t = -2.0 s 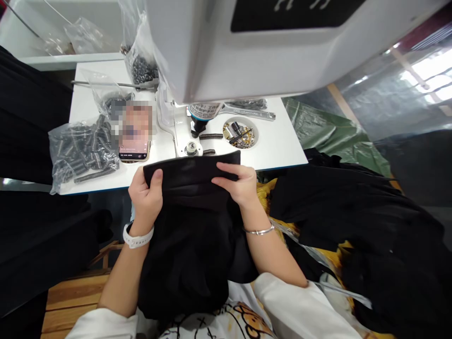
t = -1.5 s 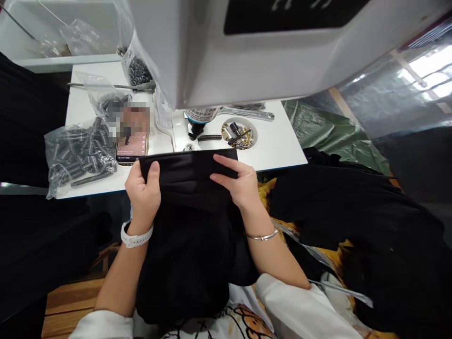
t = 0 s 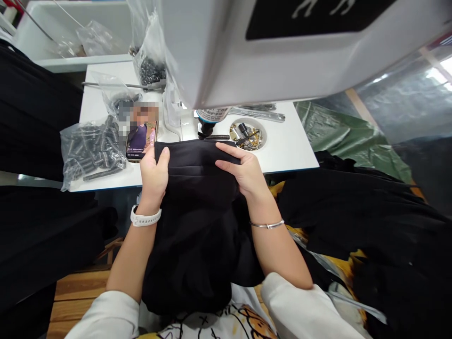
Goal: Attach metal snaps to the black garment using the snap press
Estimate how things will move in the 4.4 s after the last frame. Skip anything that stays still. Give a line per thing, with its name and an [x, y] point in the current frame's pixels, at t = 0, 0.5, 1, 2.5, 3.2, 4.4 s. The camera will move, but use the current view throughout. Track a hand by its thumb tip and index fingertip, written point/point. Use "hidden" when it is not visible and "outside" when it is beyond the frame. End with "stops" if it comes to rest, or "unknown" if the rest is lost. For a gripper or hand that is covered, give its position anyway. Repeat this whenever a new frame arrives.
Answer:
left hand: [169, 147]/[169, 144] [167, 147]/[169, 145] [165, 145]/[169, 146] [166, 146]/[169, 145] [167, 148]/[169, 146] [167, 150]/[168, 154]

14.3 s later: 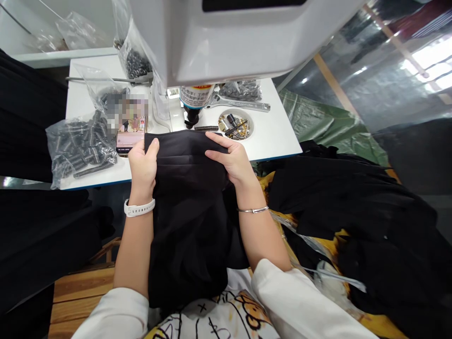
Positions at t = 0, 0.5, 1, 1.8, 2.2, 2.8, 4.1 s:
black garment: [191, 218] [191, 218] [190, 227] [208, 276] [201, 247] [198, 250] [196, 248]
left hand: [158, 140]/[157, 148] [160, 140]/[160, 142] [160, 156]/[160, 148] [157, 229]/[163, 246] [178, 261]/[192, 269] [176, 258]/[189, 262] [174, 257]/[188, 261]
right hand: [204, 153]/[205, 133] [204, 153]/[205, 133] [211, 166]/[215, 138] [257, 239]/[253, 238] [221, 174]/[218, 161] [212, 148]/[215, 152] [197, 134]/[189, 124]

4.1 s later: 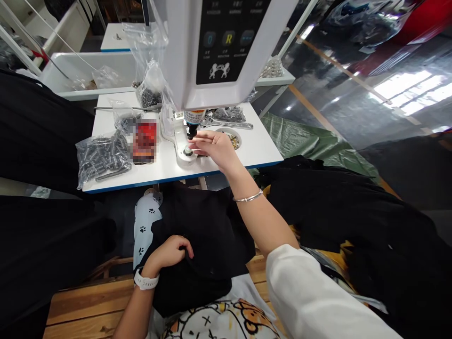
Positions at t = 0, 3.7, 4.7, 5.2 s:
left hand: [179, 255]/[193, 260] [178, 249]/[191, 252] [178, 245]/[191, 249] [178, 244]/[191, 248]
right hand: [198, 143]/[192, 136] [205, 130]/[206, 132] [193, 144]/[195, 145] [192, 145]/[193, 147]

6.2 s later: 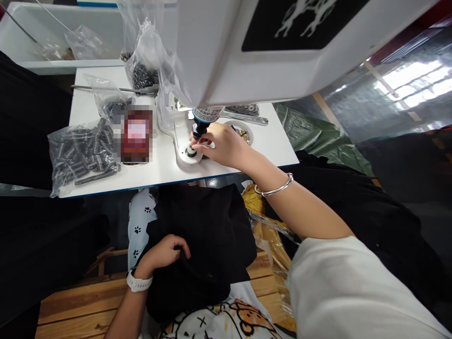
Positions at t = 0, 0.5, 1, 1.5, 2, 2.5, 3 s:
black garment: [199, 249] [199, 249] [200, 252] [196, 252] [202, 261] [198, 268] [194, 276]
left hand: [176, 255]/[189, 260] [177, 255]/[190, 259] [178, 256]/[191, 261] [153, 239]/[156, 233] [184, 260]/[187, 245] unknown
right hand: [195, 146]/[195, 148] [195, 146]/[196, 148] [207, 146]/[206, 142] [209, 264]/[209, 270] [194, 284]/[197, 241] unknown

